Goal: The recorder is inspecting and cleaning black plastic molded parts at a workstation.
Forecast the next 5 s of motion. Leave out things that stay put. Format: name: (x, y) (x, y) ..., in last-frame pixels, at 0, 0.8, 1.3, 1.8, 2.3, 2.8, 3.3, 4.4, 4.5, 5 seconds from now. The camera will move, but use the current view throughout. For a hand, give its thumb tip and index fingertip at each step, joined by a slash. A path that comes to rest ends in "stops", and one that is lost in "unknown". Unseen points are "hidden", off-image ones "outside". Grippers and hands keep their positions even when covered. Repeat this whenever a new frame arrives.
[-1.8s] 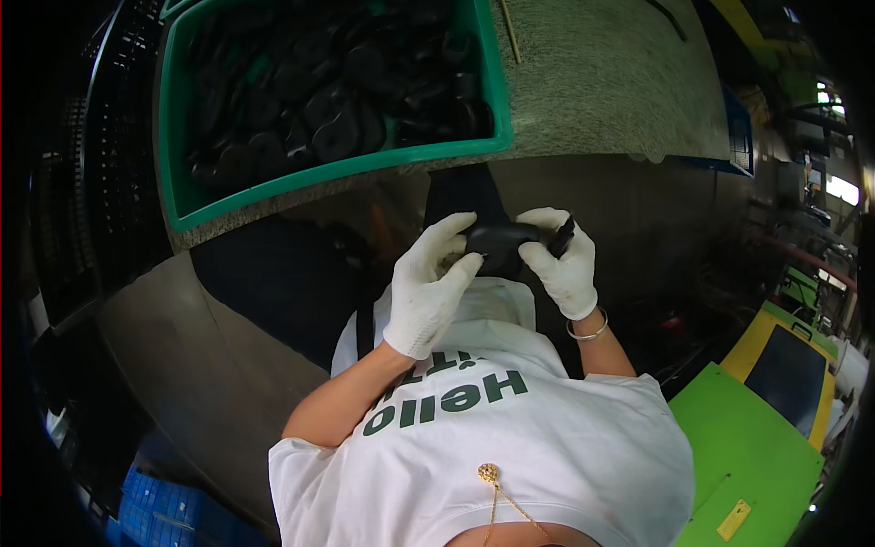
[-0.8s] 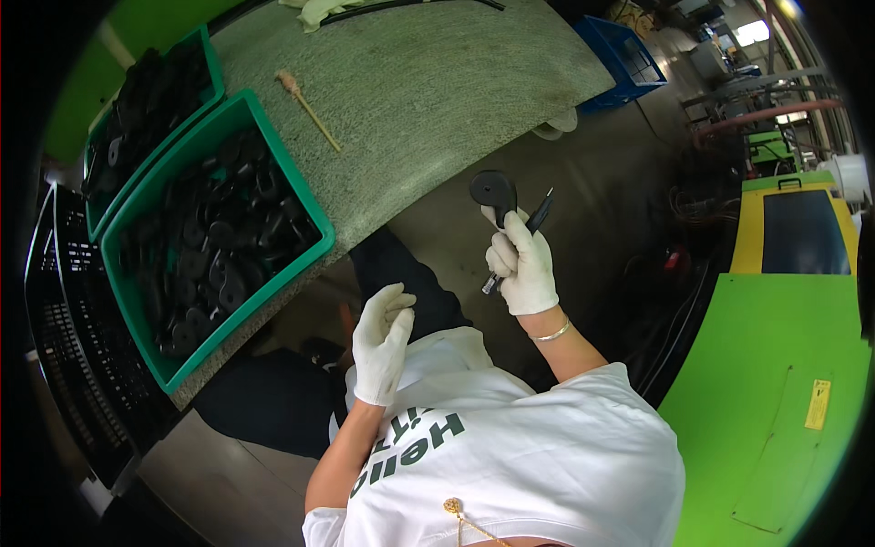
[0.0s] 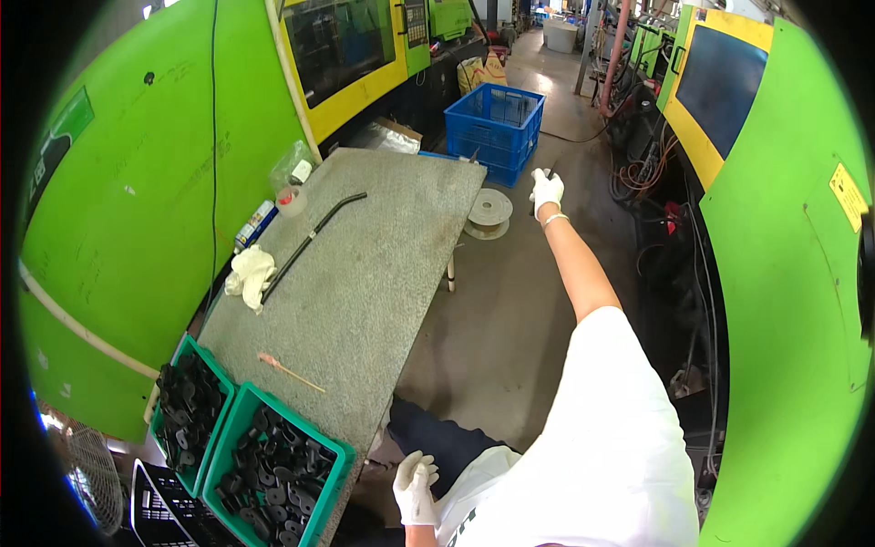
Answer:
black pen-shaped deburring tool: (548, 175) (306, 429) (273, 441) (288, 488) (314, 521) (318, 519) (278, 465) (276, 500) (286, 508) (305, 522)
black plastic molded part: hidden hidden (291, 470) (315, 532) (316, 534) (314, 535) outside hidden hidden hidden
left hand: (422, 463)/(417, 453) (403, 482)/(400, 469) (343, 527)/(326, 520) (322, 526)/(297, 526) (327, 527)/(301, 521) (322, 528)/(305, 526) outside (315, 525)/(288, 522) (311, 531)/(288, 525) (308, 532)/(292, 525)
right hand: (537, 170)/(534, 173) (310, 441)/(305, 431) (277, 465)/(280, 458) (288, 499)/(304, 501) (318, 526)/(316, 515) (322, 526)/(323, 514) (282, 472)/(277, 460) (277, 507)/(295, 505) (288, 515)/(300, 510) (310, 527)/(310, 517)

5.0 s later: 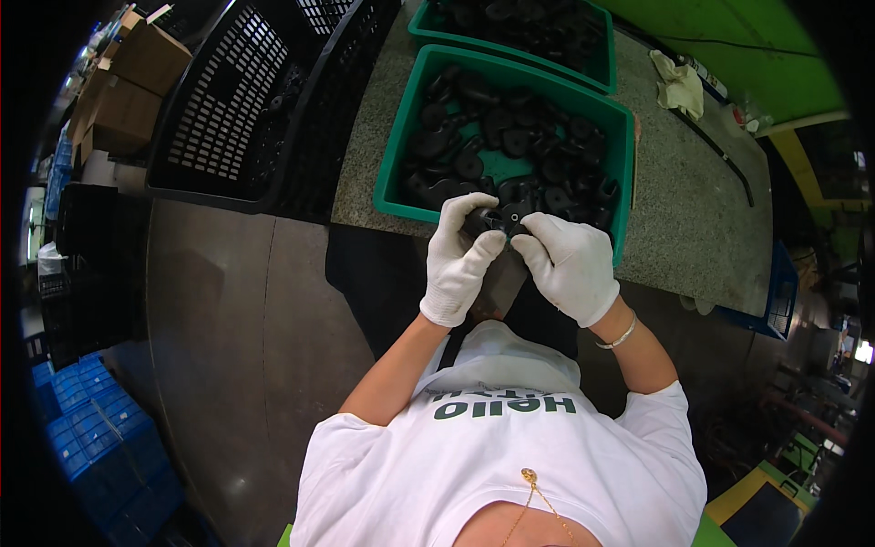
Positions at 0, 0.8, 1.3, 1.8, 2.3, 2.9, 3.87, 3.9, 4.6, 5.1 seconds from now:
black pen-shaped deburring tool: (520, 230) (580, 152) (596, 132) (516, 182) (515, 225) (515, 229) (486, 135) (483, 140) (493, 189) (493, 208)
black plastic molded part: (483, 223) (295, 161) hidden hidden hidden hidden hidden hidden hidden hidden
black plastic molded part: hidden hidden (552, 134) (476, 217) (483, 222) (480, 223) hidden hidden hidden hidden
black plastic molded part: hidden hidden hidden hidden hidden hidden (448, 134) (439, 149) (453, 196) (459, 204)
left hand: (503, 234)/(493, 202) (325, 145)/(295, 131) (343, 148)/(336, 127) (501, 226)/(497, 196) (505, 241)/(502, 209) (502, 230)/(491, 211) (374, 161)/(358, 128) (406, 176)/(396, 139) (466, 210)/(456, 177) (483, 216)/(469, 183)
right hand: (515, 238)/(531, 235) (573, 162)/(582, 149) (566, 138)/(563, 138) (510, 199)/(503, 218) (509, 233)/(526, 230) (507, 238)/(528, 239) (464, 155)/(465, 139) (462, 159)/(466, 144) (492, 200)/(502, 198) (489, 216)/(506, 212)

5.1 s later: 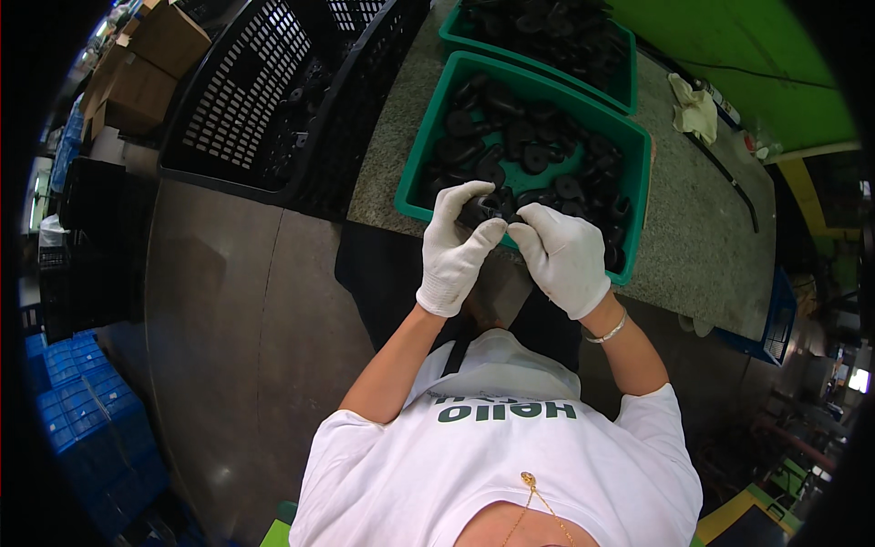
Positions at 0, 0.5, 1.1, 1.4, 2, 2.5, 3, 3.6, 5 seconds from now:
black pen-shaped deburring tool: (514, 219) (516, 216) (513, 108) (547, 140) (524, 200) (517, 212) (517, 202) (498, 144) (607, 213)
black plastic molded part: (480, 212) (479, 213) (275, 139) hidden hidden hidden hidden hidden hidden
black plastic molded part: hidden hidden hidden (493, 153) (480, 194) (484, 204) (478, 201) hidden hidden
left hand: (503, 226)/(492, 193) (498, 217)/(488, 194) (281, 137)/(263, 124) (451, 187)/(439, 141) (492, 210)/(487, 174) (505, 212)/(491, 187) (501, 203)/(483, 183) (309, 154)/(317, 142) (509, 224)/(506, 191)
right hand: (509, 227)/(526, 224) (512, 225)/(529, 227) (511, 118)/(519, 103) (520, 155)/(518, 157) (523, 207)/(529, 203) (511, 219)/(528, 222) (511, 208)/(525, 208) (499, 159)/(495, 139) (554, 211)/(570, 207)

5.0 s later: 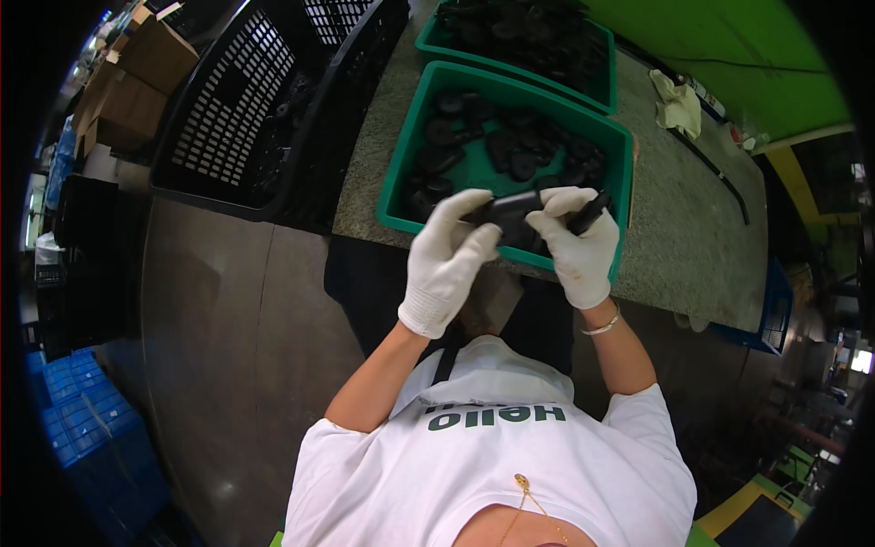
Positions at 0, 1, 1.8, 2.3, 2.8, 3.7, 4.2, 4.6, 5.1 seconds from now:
black pen-shaped deburring tool: (587, 215) (524, 234) (532, 114) (553, 119) (563, 215) (563, 283) (567, 290) (554, 308) (552, 306)
black plastic molded part: (506, 209) (488, 226) (248, 146) hidden hidden hidden hidden hidden hidden
black plastic molded part: hidden hidden hidden (508, 125) (502, 190) (523, 300) (528, 283) (533, 292) (527, 291)
left hand: (488, 232)/(485, 199) (511, 234)/(498, 210) (255, 143)/(233, 134) (366, 166)/(368, 149) (517, 208)/(504, 189) (520, 306)/(528, 274) (532, 292)/(514, 247) (529, 289)/(523, 258) (510, 276)/(521, 261)
right hand: (533, 216)/(549, 211) (521, 241)/(533, 245) (538, 120)/(540, 106) (528, 126)/(529, 119) (533, 211)/(533, 191) (547, 286)/(542, 278) (553, 289)/(548, 284) (541, 306)/(543, 296) (544, 303)/(541, 290)

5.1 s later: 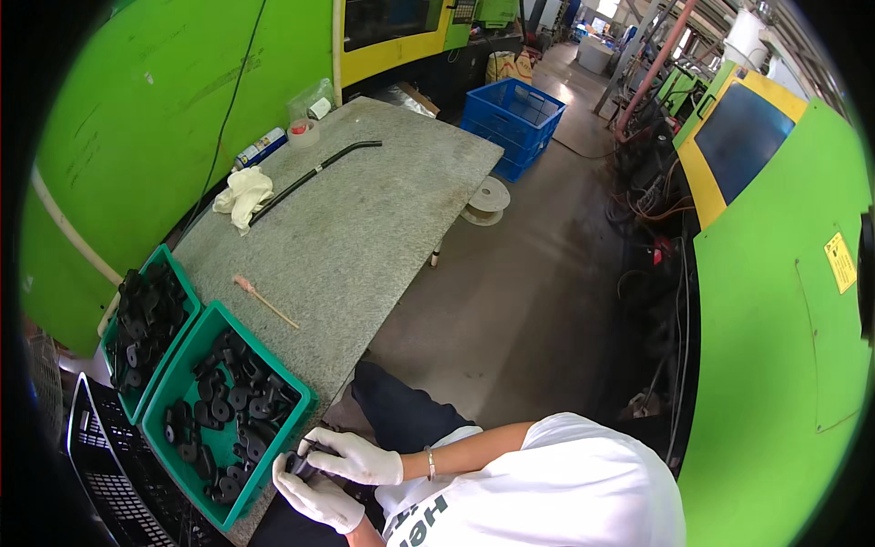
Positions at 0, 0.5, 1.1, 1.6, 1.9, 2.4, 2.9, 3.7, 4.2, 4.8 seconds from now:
black pen-shaped deburring tool: (321, 449) hidden hidden (319, 441) (304, 442) (293, 446) (282, 450) (273, 452) (264, 455) (203, 357)
black plastic molded part: (299, 465) (319, 456) (320, 452) (308, 477) (299, 467) (270, 439) (269, 463) (265, 465) (260, 466) outside
left hand: (279, 476)/(281, 454) (302, 465)/(294, 449) (311, 469)/(296, 453) (317, 477)/(288, 466) (315, 459)/(285, 447) (280, 450)/(260, 431) (279, 460)/(256, 446) (277, 459)/(256, 452) (270, 460)/(252, 455) outside
right hand: (309, 459)/(306, 451) (323, 436)/(319, 437) (333, 434)/(325, 435) (304, 463)/(313, 459) (291, 462)/(300, 452) (274, 429)/(277, 424) (287, 457)/(284, 439) (276, 460)/(284, 448) (268, 464)/(276, 451) (207, 362)/(202, 350)

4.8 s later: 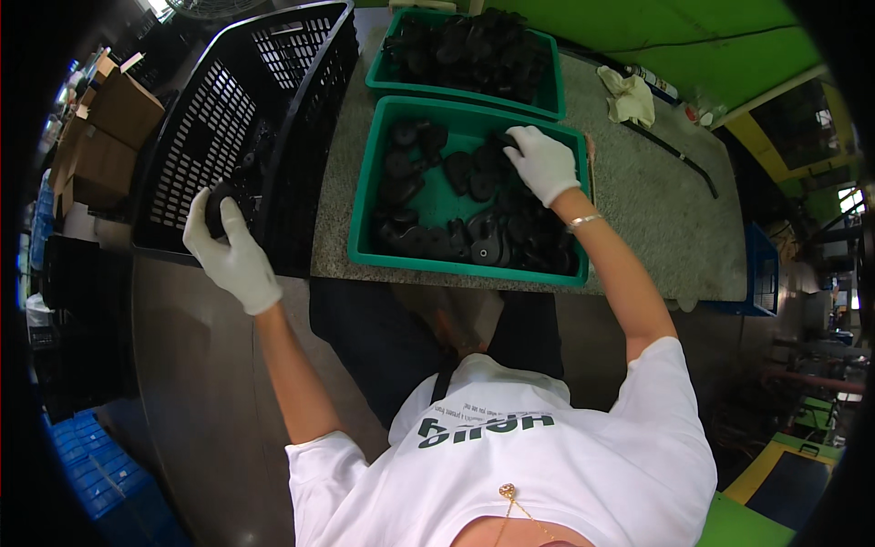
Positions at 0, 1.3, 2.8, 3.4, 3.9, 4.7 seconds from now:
black pen-shaped deburring tool: (509, 141) hidden (445, 136) (460, 124) (468, 202) (471, 246)
black plastic molded part: hidden (479, 242) (230, 187) hidden hidden hidden
black plastic molded part: hidden hidden hidden (428, 145) (428, 228) (437, 244)
left hand: (223, 201)/(205, 192) (484, 251)/(481, 219) (242, 184)/(211, 175) (308, 206)/(304, 192) (435, 239)/(420, 204) (461, 251)/(445, 227)
right hand: (507, 148)/(513, 136) (488, 205)/(497, 247) (442, 142)/(443, 128) (448, 138)/(450, 164) (465, 207)/(462, 237) (465, 255)/(482, 251)

